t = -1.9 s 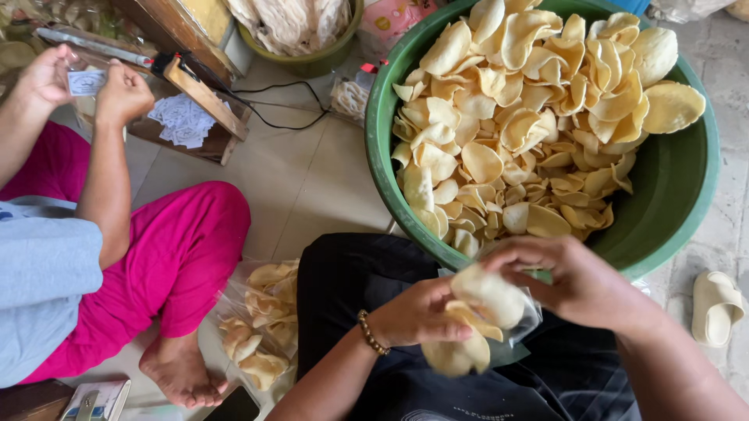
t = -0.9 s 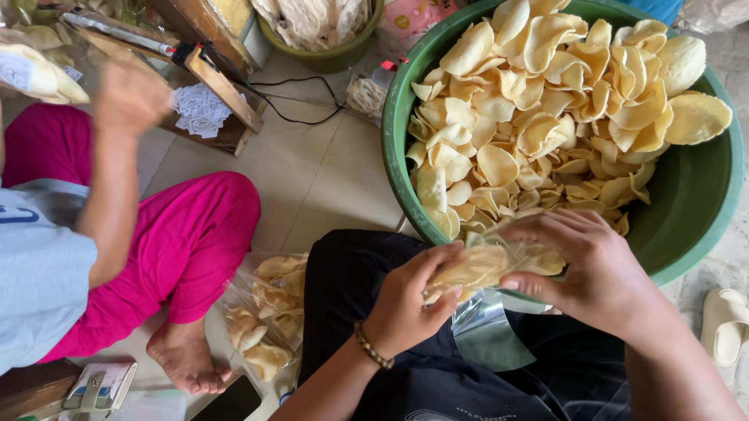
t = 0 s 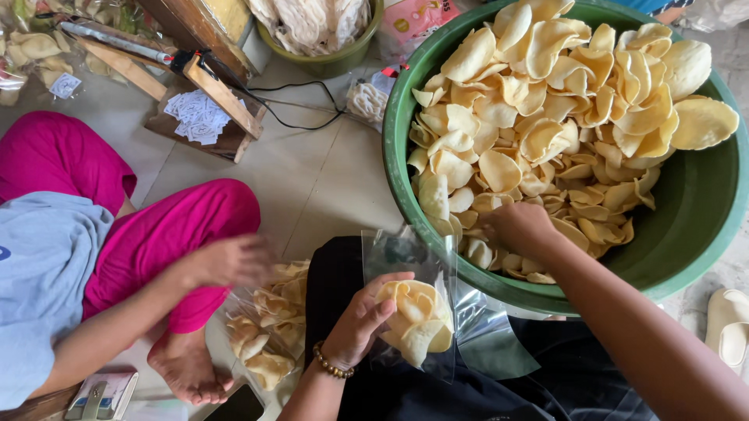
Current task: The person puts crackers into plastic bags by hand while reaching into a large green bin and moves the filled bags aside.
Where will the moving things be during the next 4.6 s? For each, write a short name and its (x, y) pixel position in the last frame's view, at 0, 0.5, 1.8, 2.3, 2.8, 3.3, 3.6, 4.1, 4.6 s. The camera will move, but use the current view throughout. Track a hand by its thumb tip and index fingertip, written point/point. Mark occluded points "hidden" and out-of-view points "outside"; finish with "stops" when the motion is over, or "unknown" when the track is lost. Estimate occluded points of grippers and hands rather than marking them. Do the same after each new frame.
clear plastic cracker bag: (411, 306) (427, 313) (444, 305) (457, 321) (443, 321) (433, 320) (393, 280) (272, 237) (259, 250)
pale oval cracker: hidden (505, 174) (498, 194) (472, 297) hidden hidden hidden hidden hidden
left hand: (392, 303)/(412, 277) (408, 336)/(427, 277) (430, 325)/(438, 271) (450, 316)/(462, 278) (441, 333)/(449, 268) (431, 310)/(451, 279) (370, 291)/(374, 271) (264, 252)/(259, 251) (260, 261)/(211, 270)
right hand: (477, 233)/(481, 228) (529, 192)/(526, 189) (517, 203)/(504, 193) (471, 278)/(454, 276) (470, 326)/(467, 315) (464, 322)/(447, 304) (457, 307)/(437, 272) (479, 268)/(469, 249) (520, 263)/(512, 241)

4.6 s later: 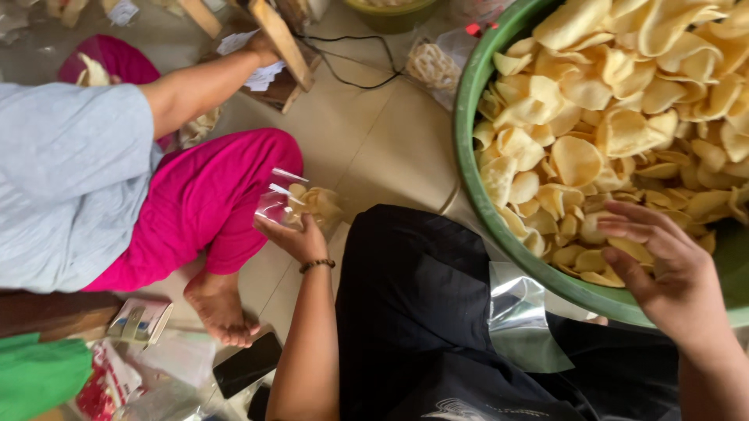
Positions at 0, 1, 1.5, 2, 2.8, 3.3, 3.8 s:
clear plastic cracker bag: hidden (576, 338) (515, 296) (443, 296) (433, 203) (424, 210) (612, 163)
left hand: (303, 216)/(256, 217) (555, 362)/(571, 354) (493, 300)/(501, 278) (441, 276)/(448, 271) (401, 222)/(407, 218) (422, 194)/(428, 181) (616, 138)/(629, 139)
right hand: (604, 256)/(600, 230) (598, 356)/(577, 327) (570, 332)/(545, 277) (481, 158)/(481, 105) (550, 235)/(547, 172) (561, 224)/(557, 200) outside

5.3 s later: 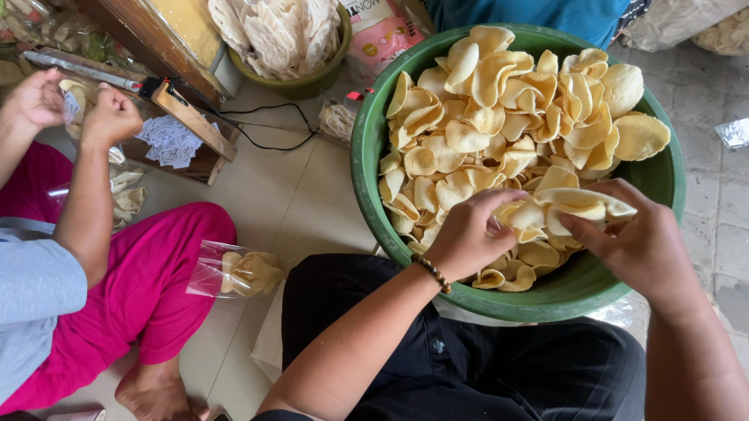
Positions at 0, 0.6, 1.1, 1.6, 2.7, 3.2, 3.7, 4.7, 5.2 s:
clear plastic cracker bag: (515, 222) (518, 230) (522, 231) (524, 233) (468, 293) (467, 315) (460, 347) (448, 353) (443, 343)
handful of yellow crackers: (570, 210) (569, 204) (528, 222) (530, 229) (470, 290) (470, 310) (466, 342) (451, 349) (446, 336)
left hand: (515, 234)/(524, 198) (505, 234)/(516, 201) (509, 237)/(511, 197) (505, 279)/(508, 166) (449, 352)/(464, 276) (448, 386)/(461, 315) (451, 395)/(468, 337) (435, 368)/(465, 319) (433, 318)/(444, 309)
right hand: (563, 224)/(574, 193) (564, 221)/(573, 186) (533, 238)/(529, 220) (568, 244)/(565, 213) (508, 289)/(484, 239) (497, 325)/(485, 263) (493, 364)/(469, 326) (475, 355)/(456, 329) (460, 302)/(449, 298)

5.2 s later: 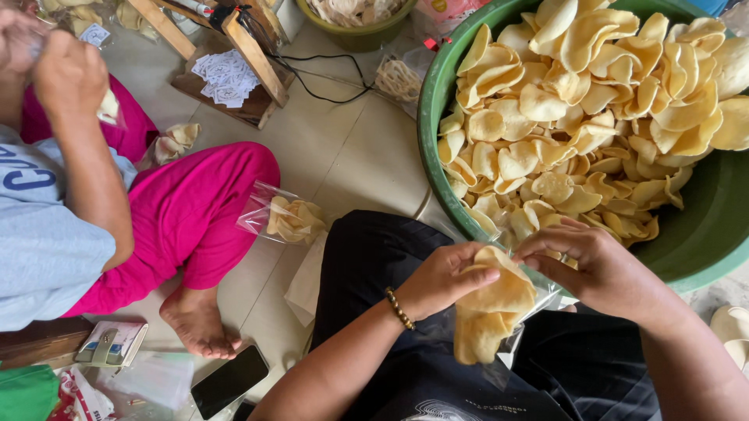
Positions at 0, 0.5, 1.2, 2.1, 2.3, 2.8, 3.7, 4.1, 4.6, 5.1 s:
clear plastic cracker bag: (494, 306) (336, 198) (290, 189) (303, 186) stops
clear plastic cracker bag: hidden hidden hidden hidden hidden hidden hidden (433, 286) (539, 304) (474, 237)
stack of empty clear plastic bags: hidden hidden hidden hidden hidden hidden (477, 333) (492, 333) (504, 327) (504, 327)
handful of yellow crackers: (491, 304) (340, 201) (300, 187) (301, 185) hidden hidden hidden hidden hidden hidden
left hand: (498, 276)/(504, 272) (312, 186)/(307, 178) (288, 207)/(246, 207) (451, 241)/(443, 237) (451, 243)/(445, 232) (469, 277)/(467, 285) (445, 269)/(455, 263) (420, 255)/(431, 236) (487, 331)/(502, 260) (425, 271)/(423, 263)
right hand: (526, 266)/(513, 261) (574, 232)/(562, 205) (587, 239)/(577, 221) (569, 243)/(574, 232) (571, 244)/(574, 234) (571, 243)/(573, 235) (494, 328)/(494, 312) (512, 329)/(517, 288) (549, 309)/(525, 305) (665, 180)/(653, 164)

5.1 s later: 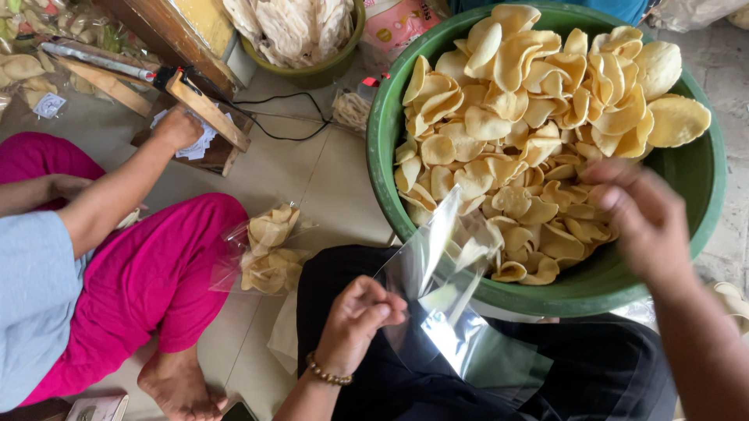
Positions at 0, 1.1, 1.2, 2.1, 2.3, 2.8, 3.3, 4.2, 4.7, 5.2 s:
clear plastic cracker bag: (433, 267) (401, 250) (428, 239) (458, 280) (461, 284) (503, 241) (512, 238) (512, 242) (497, 241) (497, 237)
handful of yellow crackers: hidden hidden hidden hidden hidden (562, 215) (529, 228) (517, 236) (495, 213) (496, 219)
left hand: (389, 308)/(386, 300) (308, 253)/(318, 227) (334, 244)/(333, 218) (427, 257)/(432, 257) (429, 246)/(451, 248) (490, 240)/(503, 232) (493, 237)/(511, 202) (486, 244)/(508, 205) (482, 238)/(498, 204) (476, 233)/(490, 188)
right hand: (601, 191)/(590, 175) (566, 163)/(570, 138) (559, 177)/(562, 150) (531, 224)/(530, 171) (521, 230)/(518, 166) (554, 248)/(571, 174) (532, 255)/(528, 190) (562, 242)/(517, 208) (504, 218)/(497, 184) (518, 224)/(500, 202)

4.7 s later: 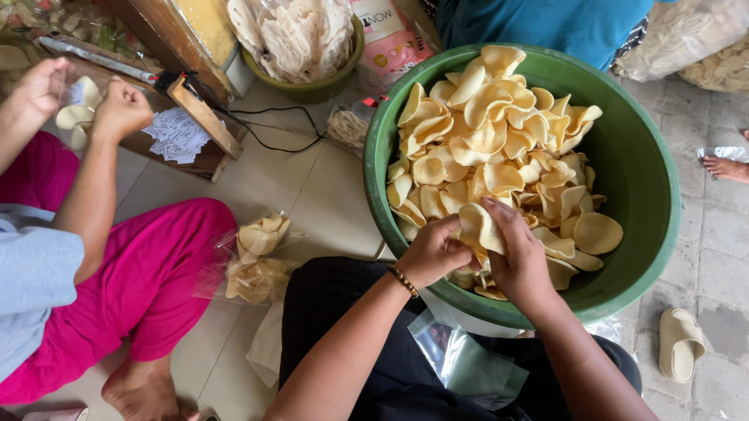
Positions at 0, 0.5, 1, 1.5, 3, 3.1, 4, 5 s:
clear plastic cracker bag: (482, 257) (483, 253) (506, 263) (534, 246) (483, 281) (481, 285) (488, 314) (462, 359)
handful of yellow crackers: (482, 230) (483, 236) (514, 255) (541, 232) (480, 281) (479, 290) (488, 307) (460, 359)
left hand: (468, 254)/(484, 224) (464, 249)/(478, 208) (503, 249)/(521, 206) (474, 301)/(487, 258) (479, 311)/(480, 266) (476, 310)/(483, 265) (465, 346)/(477, 281) (466, 354)/(478, 319)
right hand: (491, 236)/(485, 204) (502, 242)/(488, 221) (500, 261)/(491, 234) (594, 200)/(582, 183) (514, 267)/(503, 234) (509, 280)/(501, 246) (537, 271)/(514, 273) (482, 350)/(453, 317)

